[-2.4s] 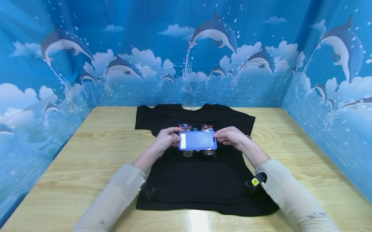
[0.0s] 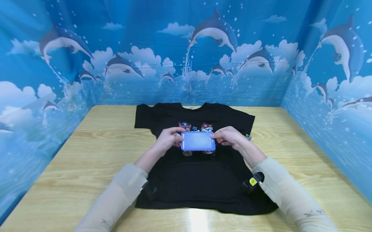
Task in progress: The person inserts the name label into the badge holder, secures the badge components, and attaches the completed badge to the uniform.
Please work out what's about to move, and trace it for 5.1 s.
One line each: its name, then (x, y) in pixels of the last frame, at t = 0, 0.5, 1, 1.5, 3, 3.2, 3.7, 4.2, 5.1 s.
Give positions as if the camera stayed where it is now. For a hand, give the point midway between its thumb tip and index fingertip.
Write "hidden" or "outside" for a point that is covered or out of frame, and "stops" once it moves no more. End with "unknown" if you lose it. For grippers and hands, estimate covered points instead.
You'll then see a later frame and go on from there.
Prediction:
right hand: (211, 137) (211, 136) (210, 135) (210, 136) (211, 137) (210, 136) (212, 134) (221, 132) (239, 131)

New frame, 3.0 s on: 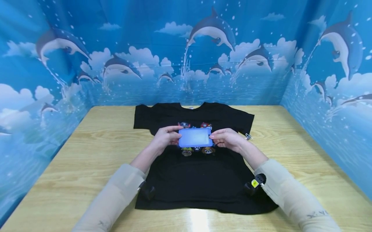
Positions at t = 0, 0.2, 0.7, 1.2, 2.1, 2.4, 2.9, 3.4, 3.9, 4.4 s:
right hand: (210, 137) (209, 136) (211, 134) (220, 132) (238, 130) (241, 130) (247, 129) (248, 132) (247, 136) (246, 137)

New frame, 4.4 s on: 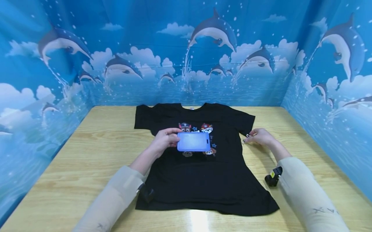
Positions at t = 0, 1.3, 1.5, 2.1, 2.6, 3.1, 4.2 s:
metal badge clip with clear strap: (248, 137) (250, 134) (248, 134) (241, 133) (237, 133) (231, 135) (223, 135)
right hand: (247, 138) (248, 138) (247, 137) (240, 136) (235, 135) (231, 136) (226, 135)

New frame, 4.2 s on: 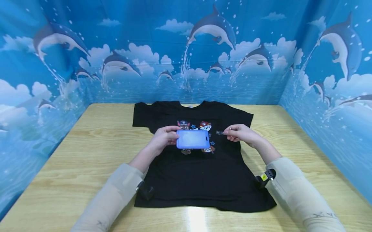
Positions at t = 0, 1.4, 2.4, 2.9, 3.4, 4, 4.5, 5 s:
metal badge clip with clear strap: (223, 133) (220, 130) (214, 131) (212, 130) (209, 129) (208, 126) (205, 124) (204, 126)
left hand: (179, 132) (179, 131) (178, 129) (178, 129) (176, 131) (177, 138) (181, 141) (190, 136)
right hand: (224, 133) (220, 128) (213, 130) (212, 129) (210, 128) (210, 125) (205, 123) (201, 126)

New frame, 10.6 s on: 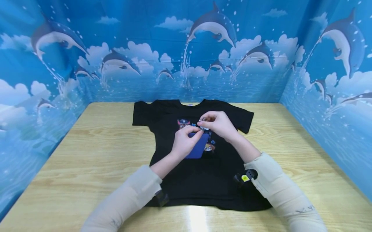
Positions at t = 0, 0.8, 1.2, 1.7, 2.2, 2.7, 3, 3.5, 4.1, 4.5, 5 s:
blue badge holder: (197, 146) (197, 145) (195, 147) (192, 150) (195, 152) (196, 150) (195, 148) (195, 145) (196, 142) (196, 140) (196, 138)
left hand: (202, 131) (203, 132) (201, 132) (199, 132) (199, 132) (198, 131) (197, 131) (197, 129) (197, 124) stops

